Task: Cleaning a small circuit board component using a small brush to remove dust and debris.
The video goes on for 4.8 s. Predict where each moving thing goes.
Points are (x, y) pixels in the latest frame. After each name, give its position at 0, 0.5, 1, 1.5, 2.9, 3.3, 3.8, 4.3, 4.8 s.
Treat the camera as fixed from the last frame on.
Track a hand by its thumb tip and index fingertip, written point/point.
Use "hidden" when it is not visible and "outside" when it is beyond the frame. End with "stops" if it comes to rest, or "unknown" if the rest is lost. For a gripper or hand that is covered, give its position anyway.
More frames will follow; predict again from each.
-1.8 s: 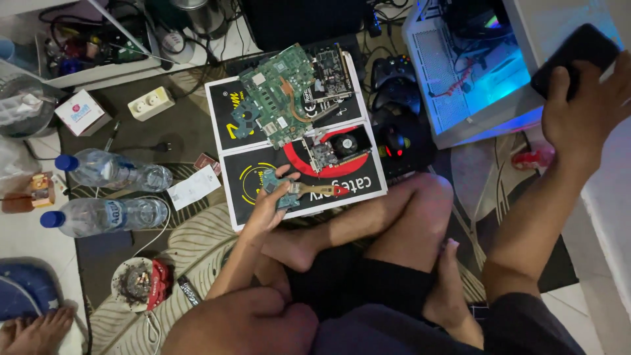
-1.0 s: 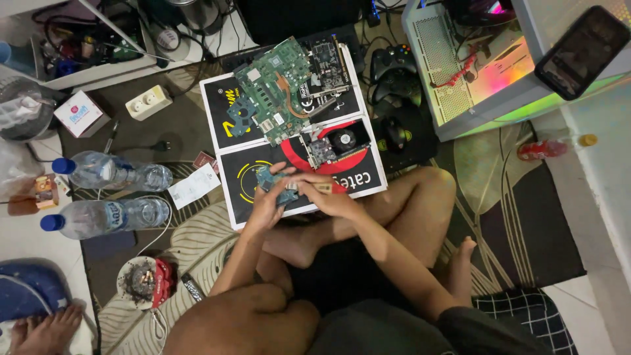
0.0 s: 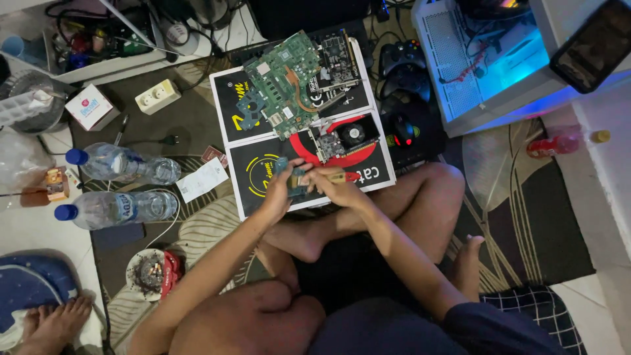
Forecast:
small blue circuit board: (289, 177) (298, 178) (296, 175) (295, 174) (305, 171) (301, 176) (299, 178) (292, 174) (302, 172)
left hand: (290, 164)/(300, 158) (302, 156)/(305, 169) (292, 160)/(307, 155) (281, 166)/(291, 152) (296, 175)/(302, 161) (296, 173)/(301, 161) (293, 168)/(303, 157) (285, 171)/(298, 155) (294, 169)/(307, 160)
right hand: (313, 173)/(305, 182) (319, 163)/(308, 168) (318, 172)/(308, 177) (321, 172)/(311, 172) (335, 162)/(321, 165) (328, 162)/(315, 171) (328, 162)/(318, 161) (316, 173)/(305, 177) (330, 167)/(319, 168)

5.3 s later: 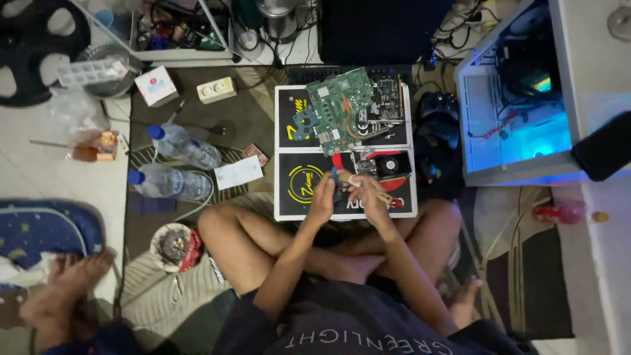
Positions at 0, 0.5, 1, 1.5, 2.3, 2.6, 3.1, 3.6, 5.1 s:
small wooden brush with red tip: (367, 188) (364, 195) (365, 188) (357, 191) (357, 195) (356, 195) (352, 193) (357, 194) (364, 195)
small blue circuit board: (336, 184) (336, 183) (338, 183) (331, 182) (332, 180) (331, 182) (331, 182) (332, 184) (289, 101)
left hand: (331, 181)/(343, 175) (330, 176)/(344, 173) (332, 172)/(342, 166) (324, 166)/(332, 161) (325, 168)/(334, 163) (326, 165)/(337, 164) (325, 163)/(336, 167) (326, 164)/(337, 165) (298, 105)/(287, 88)
right hand: (366, 179)/(354, 179) (361, 184)/(347, 187) (359, 182)/(351, 180) (348, 185)/(346, 180) (347, 184)/(339, 189) (347, 185)/(339, 190) (339, 181)/(334, 181) (346, 184)/(340, 185) (351, 185)/(346, 194)

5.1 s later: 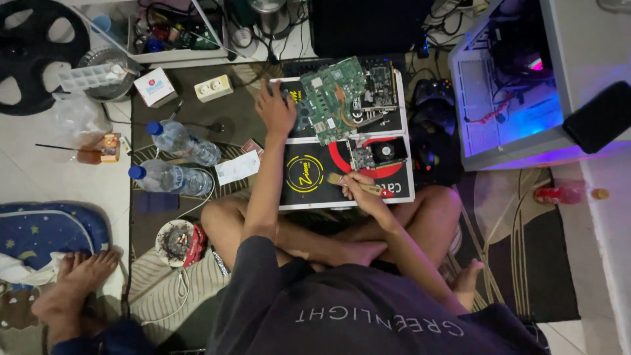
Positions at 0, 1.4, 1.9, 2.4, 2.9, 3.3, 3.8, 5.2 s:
small blue circuit board: (304, 118) (304, 118) (300, 133) (304, 137) (303, 136) (304, 142) (307, 143) (324, 173)
left hand: (290, 99)/(279, 82) (302, 134)/(300, 108) (308, 138)/(307, 118) (317, 144)/(308, 117) (317, 142)/(307, 114) (312, 139)/(304, 122) (313, 139)/(307, 125) (332, 193)/(317, 167)

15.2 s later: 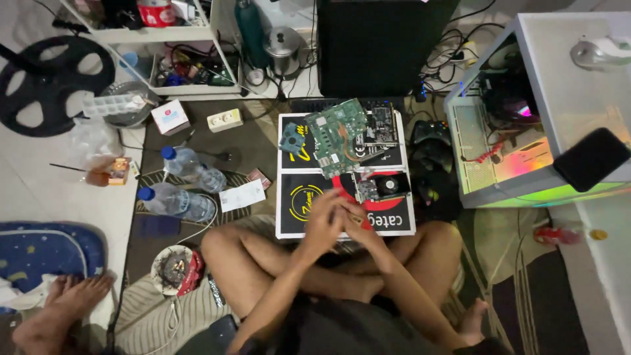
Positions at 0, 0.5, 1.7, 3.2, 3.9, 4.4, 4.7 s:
small blue circuit board: (338, 209) (331, 210) (329, 202) (324, 206) stops
left hand: (302, 222)/(301, 206) (337, 223)/(323, 206) (330, 219)/(322, 196) (310, 186)/(335, 187) stops

